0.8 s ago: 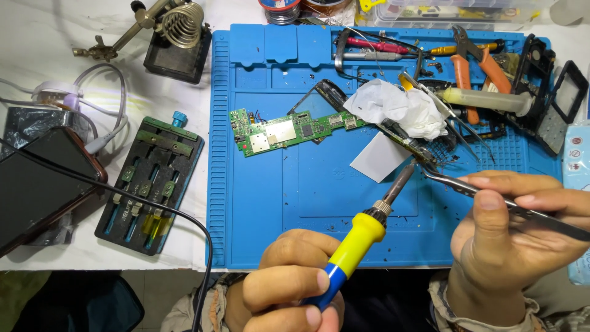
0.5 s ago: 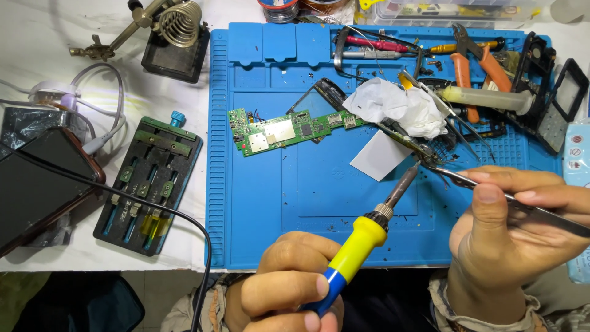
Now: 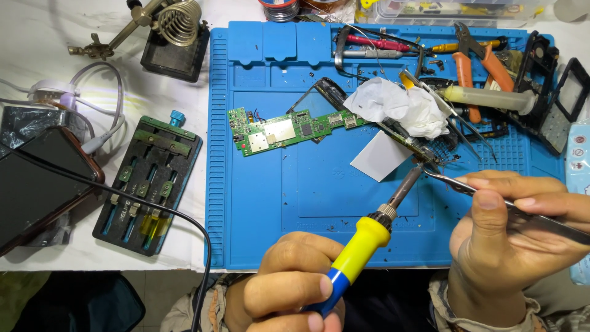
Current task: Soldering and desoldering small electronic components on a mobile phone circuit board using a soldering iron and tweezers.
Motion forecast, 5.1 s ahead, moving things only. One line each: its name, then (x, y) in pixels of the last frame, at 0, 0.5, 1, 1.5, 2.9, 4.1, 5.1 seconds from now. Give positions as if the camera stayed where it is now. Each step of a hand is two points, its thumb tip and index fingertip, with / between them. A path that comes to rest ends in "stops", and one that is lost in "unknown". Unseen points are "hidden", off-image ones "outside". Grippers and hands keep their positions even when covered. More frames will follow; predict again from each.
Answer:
yellow and blue soldering iron: (364, 243) (366, 243) (365, 242) (360, 283) (336, 244) (325, 248) (306, 276)
metal tweezers: (509, 208) (515, 201) (506, 198) (585, 203) (515, 213) (518, 200) (427, 246)
green phone circuit board with white display attached: (408, 145) (408, 145) (408, 145) (408, 145) (408, 145) (425, 138) (398, 209)
left hand: (334, 309)/(318, 324) (336, 305)/(324, 321) (334, 300)/(319, 320) outside (304, 322)/(290, 327) (295, 320)/outside outside
right hand: (491, 185)/(535, 204) (491, 182)/(537, 197) (480, 180)/(536, 194) outside (495, 203)/(534, 214) (490, 180)/(549, 200) (440, 278)/(437, 273)

